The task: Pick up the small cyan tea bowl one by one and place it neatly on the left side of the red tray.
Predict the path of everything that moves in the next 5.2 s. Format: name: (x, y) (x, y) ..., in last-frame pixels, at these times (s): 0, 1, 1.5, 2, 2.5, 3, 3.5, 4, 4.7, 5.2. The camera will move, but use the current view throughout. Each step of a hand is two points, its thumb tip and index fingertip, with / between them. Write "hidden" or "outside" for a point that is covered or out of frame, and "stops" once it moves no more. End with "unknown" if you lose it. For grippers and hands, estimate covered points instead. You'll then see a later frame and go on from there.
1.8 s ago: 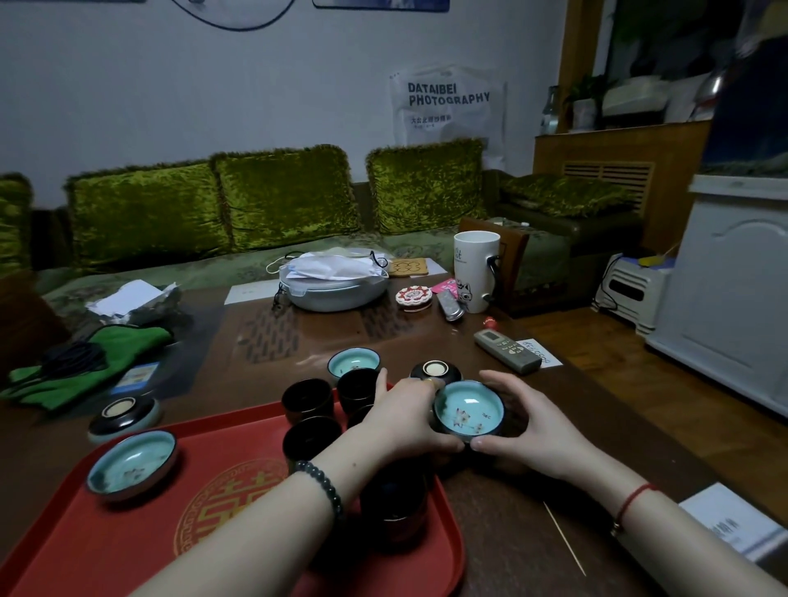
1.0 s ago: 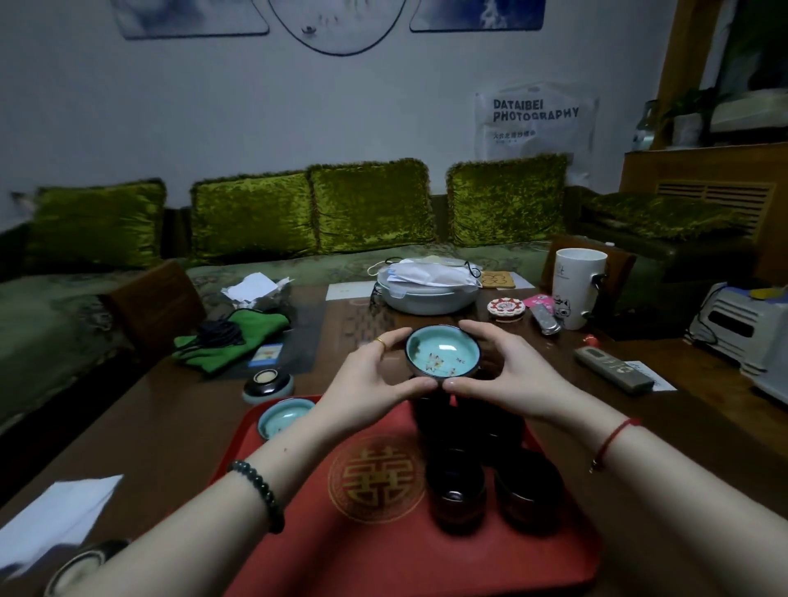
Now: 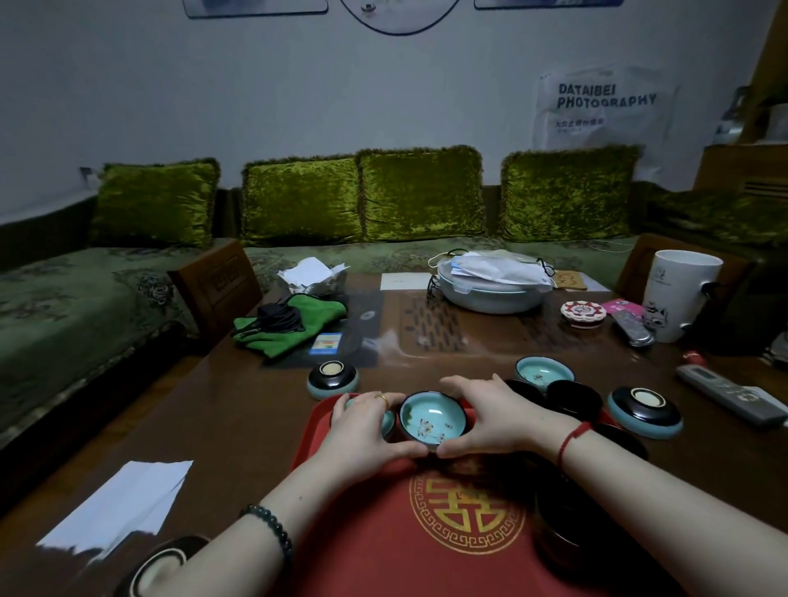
small cyan tea bowl: (160, 570) (160, 570) (160, 570) outside (187, 545) (290, 496) (342, 500) (350, 491) (355, 492) (360, 493)
left hand: (429, 446)/(409, 388) (360, 465)/(348, 383) outside/(145, 507) outside/(152, 529) (142, 543)/(191, 546) (277, 567)/(273, 466) (337, 536)/(318, 457) (342, 521)/(322, 450) (439, 466)/(399, 378) (629, 423)/(587, 350)
right hand: (433, 449)/(435, 381) (406, 446)/(399, 376) (217, 580)/(229, 467) outside/(181, 520) (228, 513)/(206, 497) (310, 477)/(305, 455) (339, 549)/(368, 446) (342, 532)/(377, 440) (456, 456)/(458, 387) (662, 406)/(664, 354)

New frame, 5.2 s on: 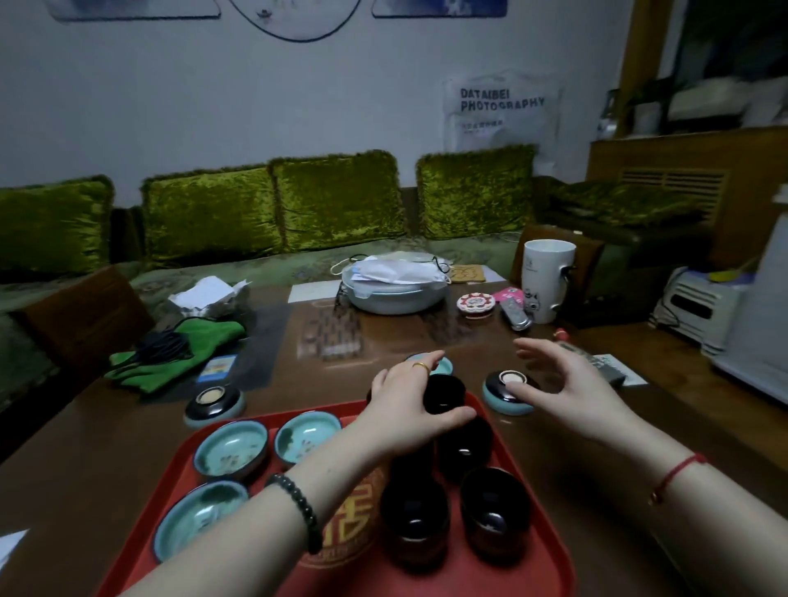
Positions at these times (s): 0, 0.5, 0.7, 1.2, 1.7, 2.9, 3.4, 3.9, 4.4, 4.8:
small cyan tea bowl: (510, 391) (514, 391) (516, 391) (525, 353) (444, 337) (287, 508) (295, 513) (288, 514) stops
left hand: (473, 408)/(444, 344) (509, 410)/(491, 361) (513, 416)/(491, 378) (528, 368)/(515, 331) (415, 331)/(435, 318) (284, 551)/(272, 458) (293, 553)/(282, 464) (246, 486)/(233, 415) (163, 422)/(154, 382) (198, 423)/(195, 381)
right hand: (502, 388)/(506, 339) (523, 409)/(526, 357) (517, 414)/(517, 362) (534, 377)/(529, 331) (469, 317)/(447, 326) (278, 554)/(310, 450) (290, 544)/(332, 446) (266, 491)/(286, 406) (233, 404)/(236, 349) (235, 409)/(225, 369)

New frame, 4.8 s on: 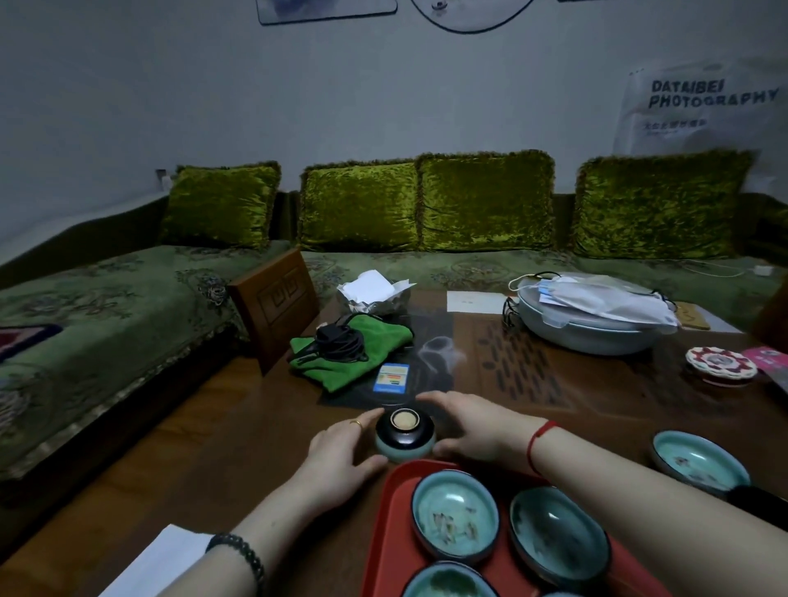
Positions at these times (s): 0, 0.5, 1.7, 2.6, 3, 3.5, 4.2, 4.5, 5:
small cyan tea bowl: (405, 432) (404, 418) outside outside outside outside stops
left hand: (389, 452)/(385, 398) (394, 429)/(387, 380) outside outside outside outside/(484, 538) (657, 445)/(642, 385) (656, 462)/(643, 405) (680, 472)/(654, 406)
right hand: (429, 446)/(415, 391) (419, 438)/(403, 384) outside outside outside outside (770, 464)/(744, 399) (743, 488)/(711, 415) (733, 479)/(708, 415)

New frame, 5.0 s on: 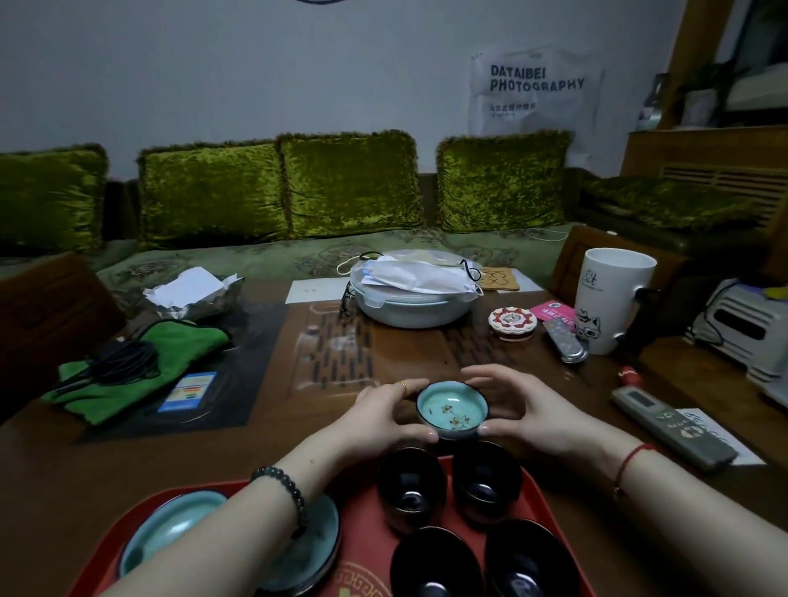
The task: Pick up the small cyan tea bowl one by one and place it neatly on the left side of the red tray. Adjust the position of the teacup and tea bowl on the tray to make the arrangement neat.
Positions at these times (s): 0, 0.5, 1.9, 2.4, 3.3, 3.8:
small cyan tea bowl: (302, 548) (302, 548) (302, 548) (302, 548) (302, 548) (281, 532)
small cyan tea bowl: (452, 410) (408, 369) outside outside outside outside
small cyan tea bowl: (169, 529) (169, 529) (169, 529) (169, 529) (169, 529) (174, 549)
left hand: (439, 435)/(430, 375) (388, 409)/(384, 324) outside outside outside (143, 590)/(154, 478)
right hand: (477, 433)/(459, 377) (435, 405)/(416, 319) outside outside outside (232, 585)/(279, 454)

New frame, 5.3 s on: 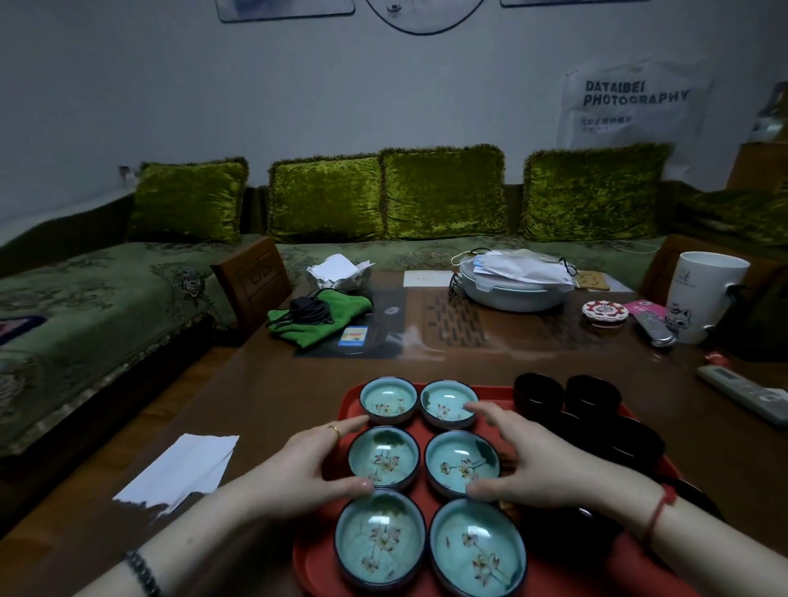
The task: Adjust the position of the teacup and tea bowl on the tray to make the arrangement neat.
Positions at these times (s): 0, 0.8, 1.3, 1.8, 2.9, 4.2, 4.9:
small cyan tea bowl: (380, 538) (380, 538) (380, 538) (380, 537) (371, 522) (366, 513) (366, 513)
small cyan tea bowl: (477, 548) (477, 548) (477, 548) (477, 547) (463, 530) stops
black teacup: (680, 518) (680, 518) (680, 518) (680, 518) (680, 518) (667, 511) (655, 500)
left hand: (377, 482)/(374, 406) (379, 464)/(373, 402) (379, 468)/(365, 402) outside/(351, 478) (377, 559)/(344, 460) (613, 520)/(561, 442) (617, 513)/(564, 438)
right hand: (460, 489)/(454, 396) (428, 472)/(448, 399) (432, 472)/(459, 398) outside/(487, 489) (448, 577)/(476, 462) (664, 556)/(677, 457) (654, 539)/(667, 452)

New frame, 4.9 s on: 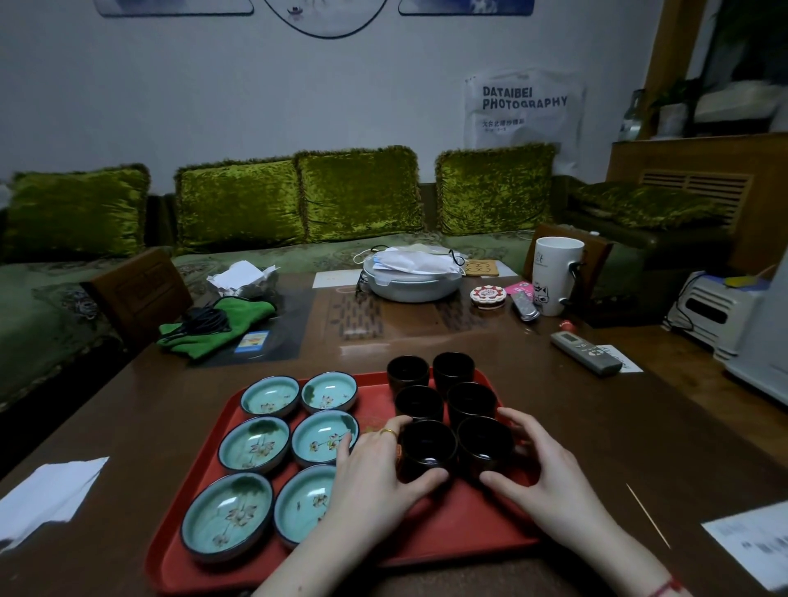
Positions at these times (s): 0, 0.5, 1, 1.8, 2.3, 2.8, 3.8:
left hand: (447, 463)/(413, 408) (409, 373)/(390, 335) (419, 373)/(404, 348) (424, 374)/(403, 344) (404, 418)/(404, 384) (417, 413)/(399, 366) (355, 468)/(325, 385)
right hand: (476, 479)/(489, 406) (478, 388)/(486, 343) (448, 379)/(447, 345) (462, 375)/(462, 342) (487, 418)/(476, 381) (491, 410)/(487, 371) (443, 482)/(453, 405)

